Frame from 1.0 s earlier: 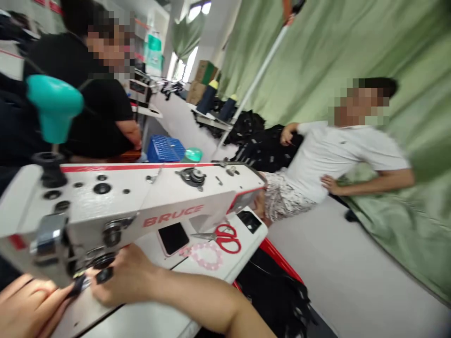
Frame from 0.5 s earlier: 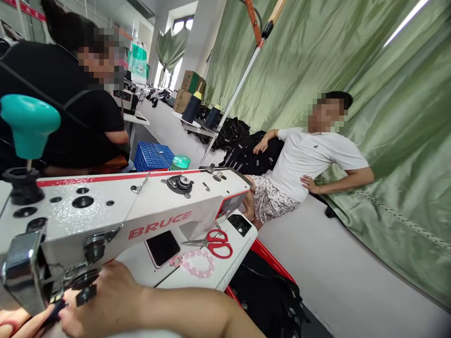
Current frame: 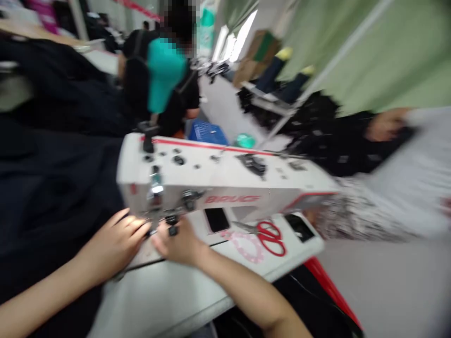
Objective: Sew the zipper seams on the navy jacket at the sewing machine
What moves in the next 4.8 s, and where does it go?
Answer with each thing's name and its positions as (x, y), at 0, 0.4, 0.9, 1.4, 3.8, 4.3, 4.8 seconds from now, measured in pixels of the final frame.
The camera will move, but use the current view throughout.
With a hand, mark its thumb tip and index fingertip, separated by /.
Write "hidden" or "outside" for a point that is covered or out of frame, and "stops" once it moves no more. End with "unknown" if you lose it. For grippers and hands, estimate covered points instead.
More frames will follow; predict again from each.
navy zippered jacket: (49, 197) outside outside outside outside outside outside
red-handled scissors: (261, 233) (261, 233) (261, 233) (261, 233) hidden hidden (178, 290)
right hand: (152, 241)/(156, 235) (150, 241)/(150, 226) (149, 238)/(150, 228) (170, 219)/(166, 228) unknown

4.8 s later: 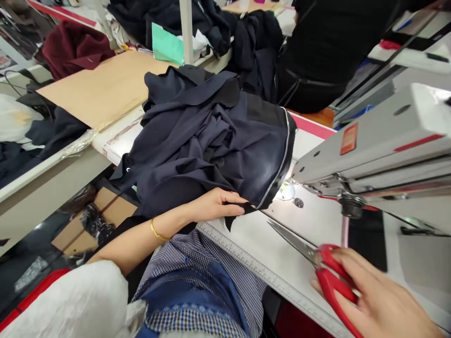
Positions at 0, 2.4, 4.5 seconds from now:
navy zippered jacket: (208, 146) (203, 166) (206, 197)
red-handled scissors: (321, 260) outside outside
left hand: (247, 214)/(254, 213) (184, 215)/(182, 191) (219, 94)/(206, 90)

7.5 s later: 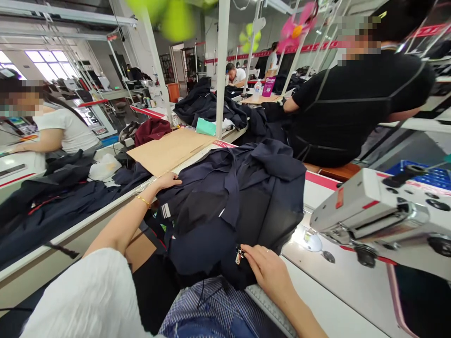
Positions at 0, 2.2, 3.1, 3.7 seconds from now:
navy zippered jacket: (229, 207) (222, 204) (241, 205) (233, 195)
right hand: (248, 255)/(241, 248) (250, 262)/(245, 255) (247, 268)/(240, 266) (225, 252)/(219, 256)

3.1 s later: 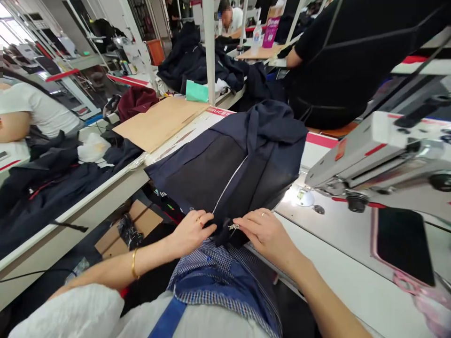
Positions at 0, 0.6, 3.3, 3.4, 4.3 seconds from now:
navy zippered jacket: (236, 169) (228, 160) hidden hidden (213, 179)
left hand: (210, 228)/(215, 227) (207, 209)/(213, 218) unknown
right hand: (242, 224)/(235, 223) (222, 213)/(216, 217) unknown

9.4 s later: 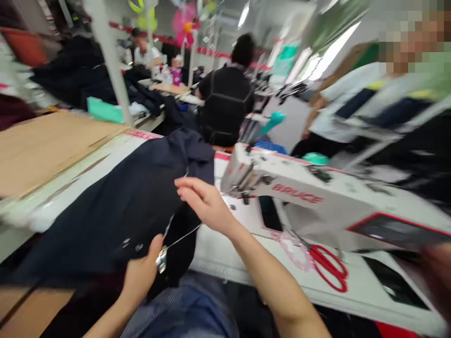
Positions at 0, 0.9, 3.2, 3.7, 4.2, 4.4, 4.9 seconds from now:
navy zippered jacket: (130, 211) (155, 191) hidden hidden (150, 201) (158, 195) (158, 196)
left hand: (162, 240)/(163, 250) (165, 247)/(167, 242) unknown
right hand: (186, 185)/(177, 178) (172, 254)/(176, 263) unknown

